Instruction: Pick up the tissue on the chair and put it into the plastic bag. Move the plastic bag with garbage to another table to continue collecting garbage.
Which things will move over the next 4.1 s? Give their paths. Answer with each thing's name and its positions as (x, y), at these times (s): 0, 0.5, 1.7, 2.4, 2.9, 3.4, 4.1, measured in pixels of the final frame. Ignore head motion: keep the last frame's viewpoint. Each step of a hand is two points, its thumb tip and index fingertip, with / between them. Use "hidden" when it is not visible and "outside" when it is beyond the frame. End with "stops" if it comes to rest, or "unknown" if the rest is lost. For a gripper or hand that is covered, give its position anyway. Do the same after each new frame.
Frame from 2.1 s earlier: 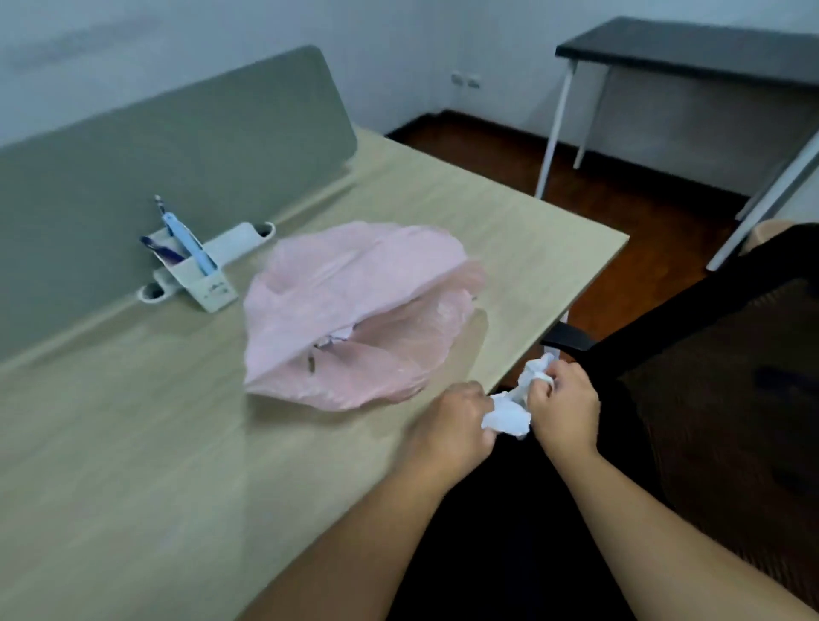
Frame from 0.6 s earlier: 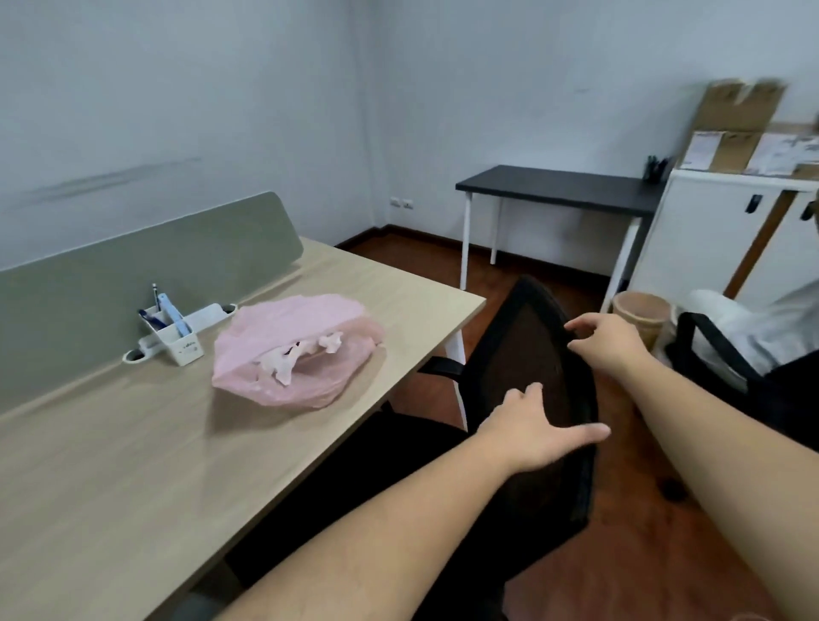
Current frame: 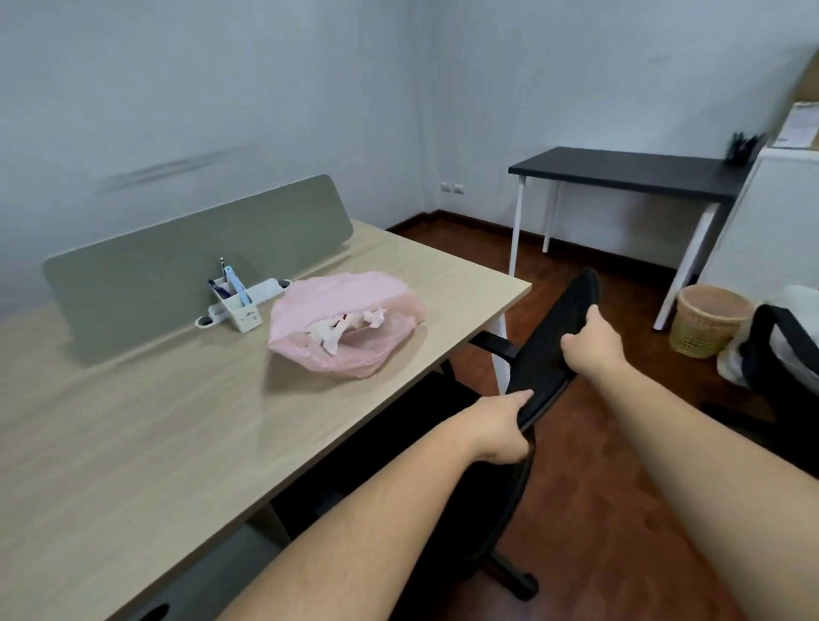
pink plastic bag: (346, 323) (346, 323) (337, 315) (300, 276) (240, 305) outside hidden
black mesh office chair: (512, 429) (468, 409) (474, 346) (474, 346) hidden hidden hidden
left hand: (511, 439)/(534, 386) (445, 381)/(441, 356) (298, 310)/(290, 305) (208, 272)/(219, 235) (110, 326)/(96, 273) unknown
right hand: (573, 336)/(601, 302) (511, 313)/(544, 286) (385, 301)/(395, 285) (364, 229)/(361, 236) (269, 214)/(264, 226) outside unknown

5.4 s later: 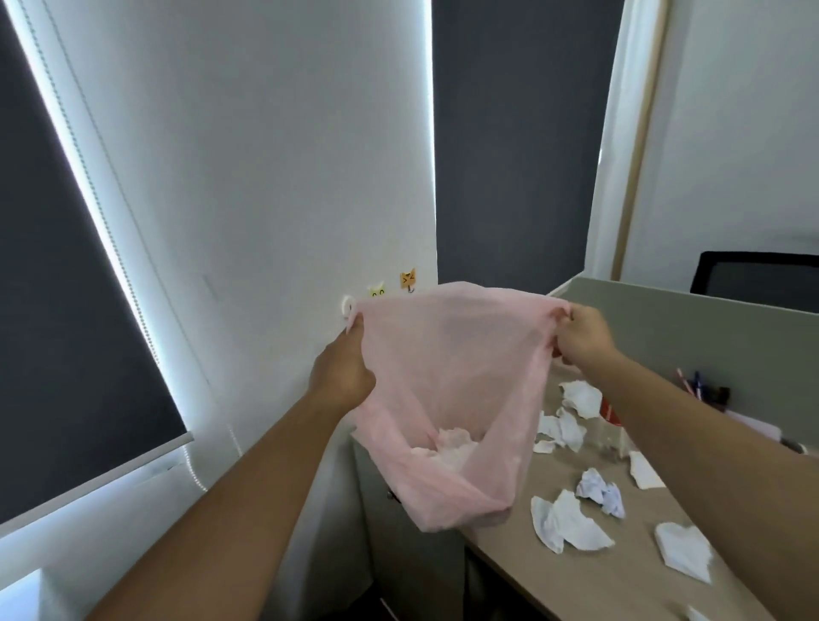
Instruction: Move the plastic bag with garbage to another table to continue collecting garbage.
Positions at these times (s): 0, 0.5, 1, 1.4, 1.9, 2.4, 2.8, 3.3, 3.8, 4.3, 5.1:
pink plastic bag: (454, 399) (468, 336) (467, 361) (473, 372) stops
large white tissue: (569, 522) (569, 522) (569, 522) (569, 522) (580, 525) (610, 482) (502, 368) (459, 387) hidden hidden hidden
crumpled paper ball: (599, 492) (599, 492) (599, 492) (599, 492) (599, 492) (634, 501) (547, 384) (487, 408) (487, 408) (487, 408) hidden
folded white tissue: (685, 551) (685, 551) (685, 551) (685, 551) (685, 551) (685, 551) (685, 551) (685, 551) (695, 547) (664, 541) hidden
small twisted white tissue: (696, 613) (696, 613) (696, 613) (696, 613) (696, 613) (696, 613) (696, 613) (696, 613) outside (711, 566) hidden
left hand: (359, 368)/(356, 309) (409, 326)/(408, 283) (404, 358)/(412, 307) (480, 339)/(478, 310) (561, 506)/(581, 484) (583, 466)/(597, 463) (492, 387)/(495, 363) (557, 378)/(562, 374) (668, 548)/(703, 526) (639, 510)/(648, 518) (505, 380)/(508, 374)
right hand: (566, 315)/(545, 330) (548, 291)/(533, 301) (549, 341)/(555, 322) (538, 332)/(557, 318) (615, 482)/(616, 465) (619, 487)/(623, 484) (538, 376)/(537, 370) (620, 388)/(605, 382) (695, 607)/(696, 579) (707, 550)/(691, 540) (540, 389)/(534, 384)

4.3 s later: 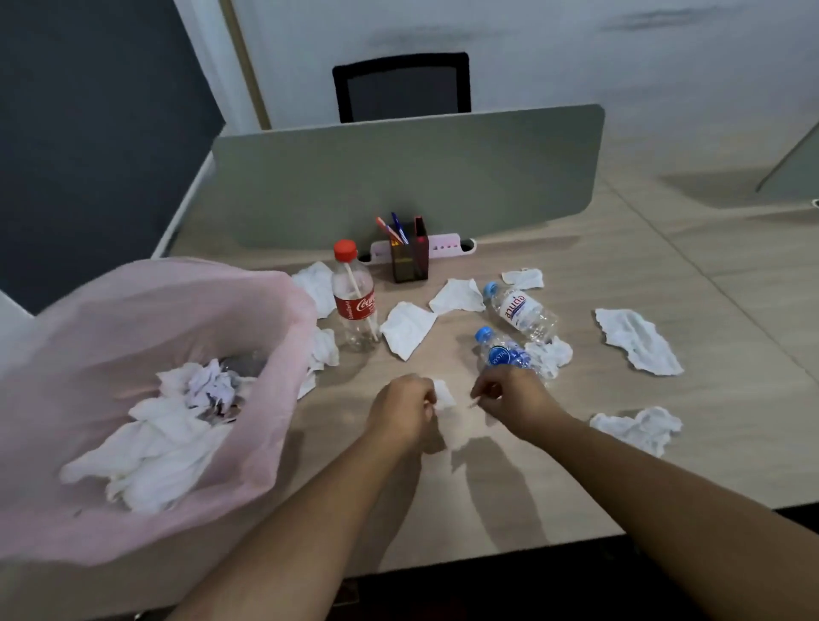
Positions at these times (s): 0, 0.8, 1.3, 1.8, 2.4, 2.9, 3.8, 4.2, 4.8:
pink plastic bag: (154, 403) (154, 403) (154, 403) (154, 403) (154, 403) (154, 403) (83, 397) (97, 408) (90, 419)
Coca-Cola bottle: (354, 297) (354, 297) (354, 297) (369, 298) (95, 349) (58, 414) (15, 489) stops
blue-label water bottle: (507, 355) (507, 355) (507, 355) (483, 346) (303, 325) (147, 386) (48, 418) stops
left hand: (424, 402)/(432, 399) (191, 387)/(190, 367) (356, 266)/(350, 217) (362, 262)/(368, 243) (109, 249)/(105, 202) (110, 412)/(103, 371) outside outside (299, 367)/(281, 331)
right hand: (487, 398)/(474, 399) (256, 358)/(242, 354) (478, 327)/(479, 308) (464, 364)/(495, 333) (318, 318)/(300, 302) (130, 392)/(157, 365) (160, 304)/(121, 246) (116, 328)/(91, 263) (363, 328)/(361, 306)

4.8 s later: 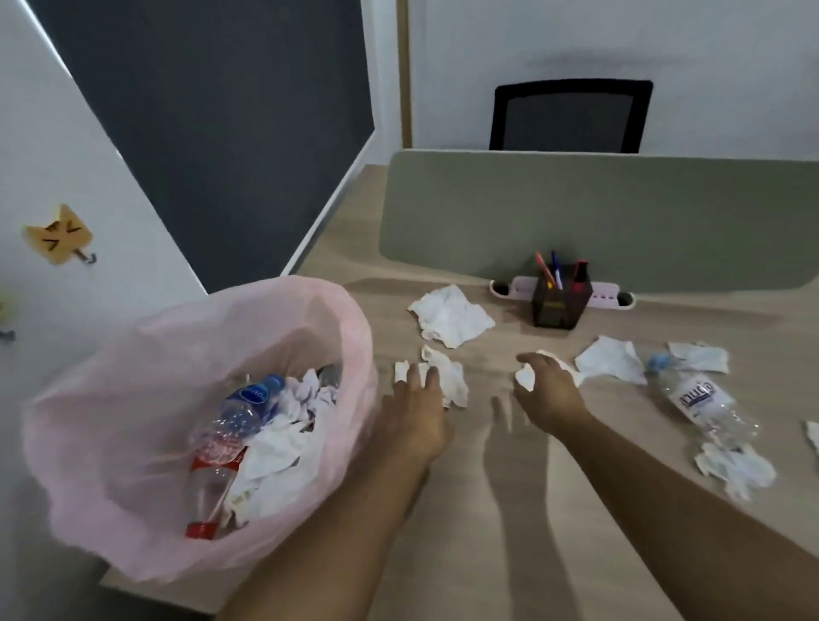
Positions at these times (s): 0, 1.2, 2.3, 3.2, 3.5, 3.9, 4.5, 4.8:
torn white tissue: (438, 376) (286, 328) hidden hidden hidden hidden hidden hidden
square white tissue: (450, 315) (450, 315) (450, 315) (496, 275) (263, 346) (255, 457) hidden hidden
flat white tissue: (544, 371) (544, 371) (548, 376) (522, 291) (305, 302) hidden hidden hidden
left hand: (447, 412)/(433, 367) (202, 354)/(206, 350) (468, 361)/(459, 327) (476, 274)/(487, 275) (238, 325)/(240, 316) (271, 338)/(268, 312) (625, 373)/(630, 344) (616, 406)/(626, 358)
right hand: (518, 386)/(517, 359) (309, 274)/(287, 271) (545, 393)/(539, 371) (552, 297)/(540, 287) (336, 308)/(320, 302) (363, 354)/(319, 341) (772, 437)/(745, 413) (730, 490)/(725, 466)

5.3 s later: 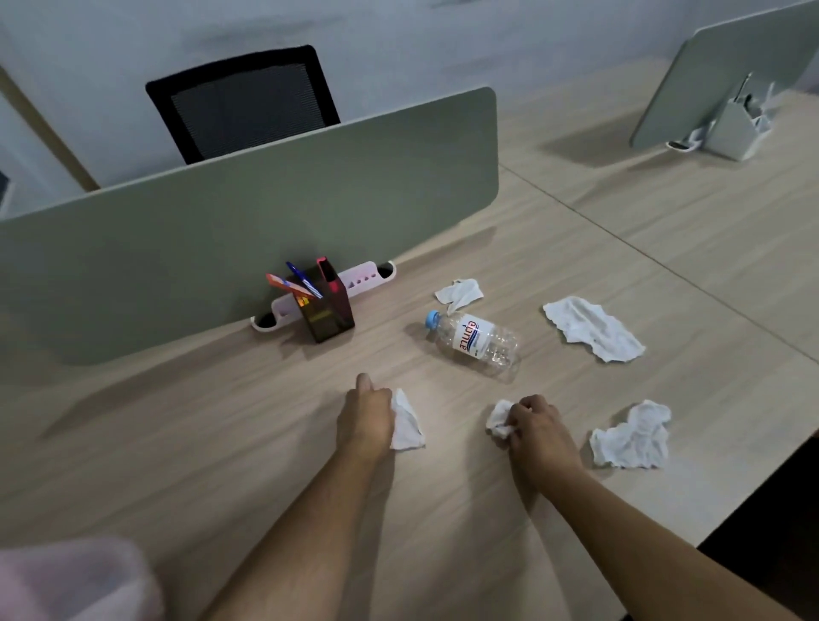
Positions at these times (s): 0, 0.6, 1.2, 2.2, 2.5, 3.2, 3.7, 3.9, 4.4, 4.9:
pink plastic bag: (77, 583) (77, 583) outside (226, 405) (220, 417) (203, 414) stops
white tissue piece: (404, 421) outside hidden hidden hidden hidden hidden hidden hidden hidden
crumpled white tissue: (502, 420) outside hidden hidden hidden hidden hidden hidden hidden hidden
white-label water bottle: (473, 339) (473, 339) (473, 339) (473, 339) (473, 339) (474, 342) (498, 327) (472, 206) (152, 387) (302, 534)
wrinkled white tissue: (633, 437) hidden hidden hidden hidden (620, 444) (624, 360) (562, 243) (152, 413) hidden
left hand: (387, 400)/(382, 398) outside outside outside (53, 441)/(28, 422) (485, 353)/(492, 310) (503, 348)/(492, 305) (494, 242)/(455, 176) (159, 440)/(72, 397) (259, 279)/(233, 241)
right hand: (509, 428)/(507, 422) outside outside (310, 384)/(281, 342) (294, 369)/(270, 329) (599, 419)/(600, 390) (615, 368)/(600, 362) (547, 265)/(533, 252) (228, 419)/(189, 401) (360, 308)/(345, 306)

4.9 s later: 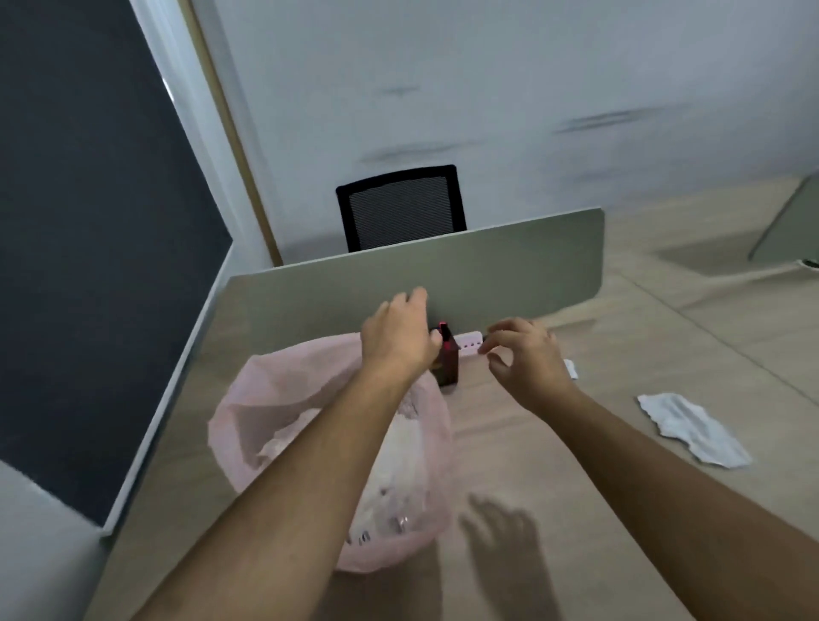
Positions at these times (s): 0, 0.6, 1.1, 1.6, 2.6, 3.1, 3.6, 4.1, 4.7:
pink plastic bag: (326, 448) (326, 448) (326, 448) (326, 448) (374, 455) (471, 386) (562, 412) (561, 412) (556, 404)
small white tissue scrap: (569, 369) (567, 359) (585, 389) (483, 306) hidden hidden hidden hidden hidden
long white tissue: (694, 429) (684, 405) (656, 411) (534, 312) hidden hidden hidden hidden hidden
left hand: (433, 322)/(422, 297) (587, 389)/(586, 360) (568, 389)/(584, 395) (473, 319)/(481, 315) (293, 488)/(267, 437) (361, 361)/(353, 305) (475, 387)/(486, 323) (520, 416)/(506, 338) (748, 600)/(711, 515)
right hand: (491, 356)/(481, 352) (689, 440)/(696, 415) (687, 431)/(672, 428) (541, 328)/(529, 319) (470, 434)/(457, 410) (621, 315)/(610, 280) (702, 404)/(711, 355) (743, 425)/(731, 358) outside

